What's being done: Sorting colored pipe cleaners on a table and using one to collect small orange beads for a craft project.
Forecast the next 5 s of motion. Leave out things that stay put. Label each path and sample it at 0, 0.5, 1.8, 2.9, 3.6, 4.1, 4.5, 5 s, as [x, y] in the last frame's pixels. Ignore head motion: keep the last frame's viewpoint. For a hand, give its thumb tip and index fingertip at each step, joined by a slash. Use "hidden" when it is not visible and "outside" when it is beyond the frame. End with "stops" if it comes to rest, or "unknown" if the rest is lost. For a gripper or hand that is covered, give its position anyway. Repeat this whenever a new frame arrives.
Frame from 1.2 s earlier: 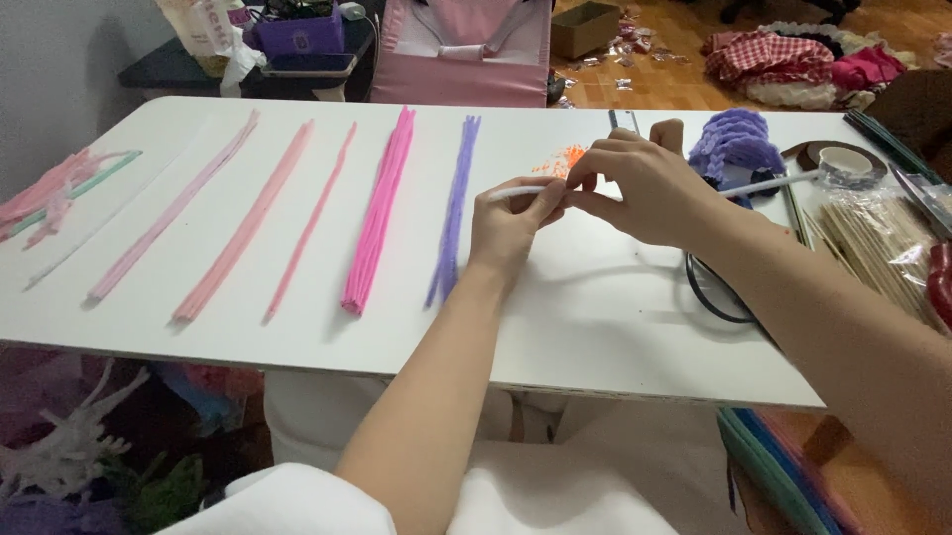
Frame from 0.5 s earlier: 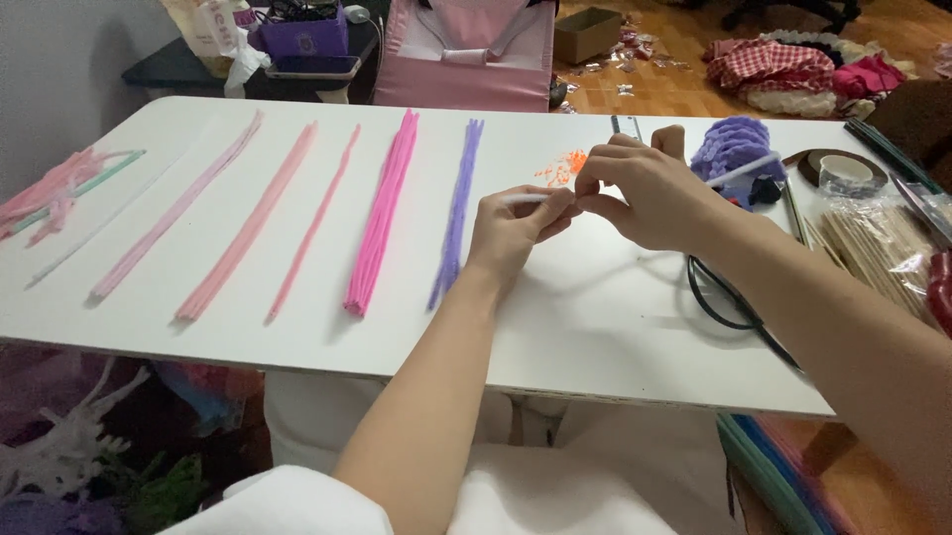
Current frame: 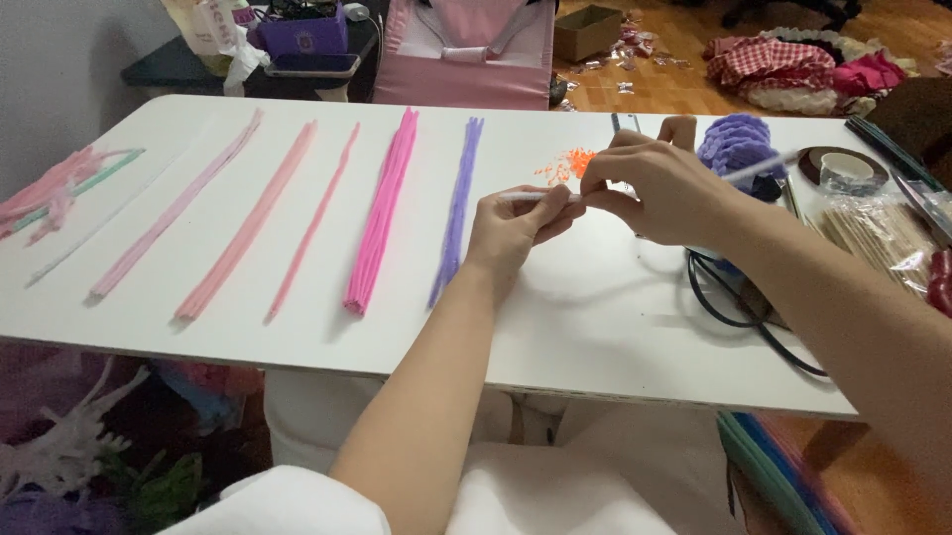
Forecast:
white pipe cleaner: [729, 177] [735, 172] [674, 184] [438, 190] [306, 156] [250, 142] [230, 130] [205, 130]
left hand: [567, 187]/[568, 198] [565, 186]/[563, 193] [564, 184]/[567, 195] [269, 254]/[262, 258] [183, 272]/[180, 286] [123, 250]/[119, 261] [122, 243]/[119, 256] [111, 217]/[119, 233]
right hand: [592, 195]/[607, 201] [605, 199]/[612, 197] [638, 192]/[651, 196] [590, 125]/[590, 128] [403, 69]/[397, 71] [330, 60]/[338, 75] [301, 50]/[311, 62] [217, 45]/[252, 39]

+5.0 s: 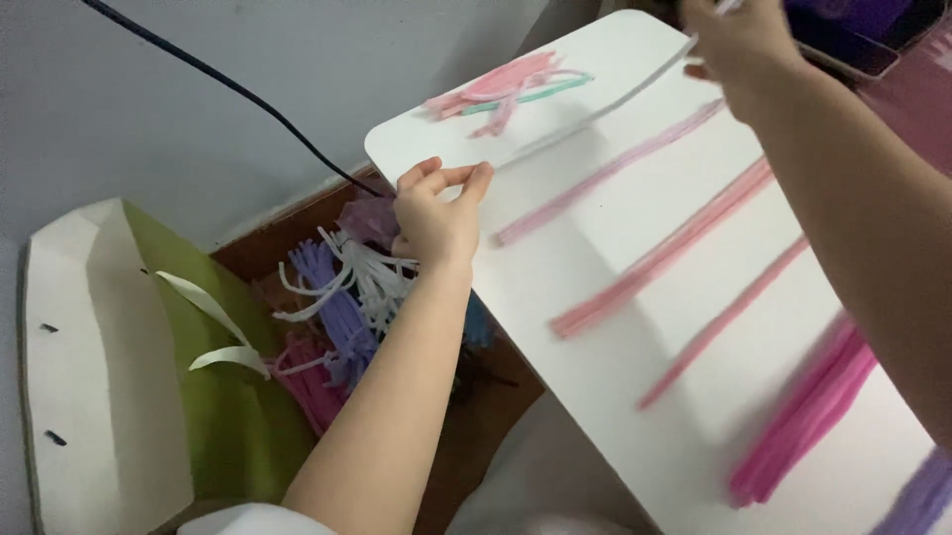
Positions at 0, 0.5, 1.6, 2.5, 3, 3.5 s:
white pipe cleaner: [613, 106] [640, 130] [614, 135] [521, 180] [574, 148] [560, 139]
left hand: [489, 168]/[484, 183] [488, 168]/[486, 184] [464, 188]/[470, 180] [456, 208]/[458, 208] [449, 206]/[448, 210] [444, 196]/[440, 202]
right hand: [685, 4]/[724, 4] [545, 177]/[531, 157] [512, 173]/[512, 173] [538, 177]/[543, 175] [630, 131]/[617, 123] [671, 108]/[641, 99]

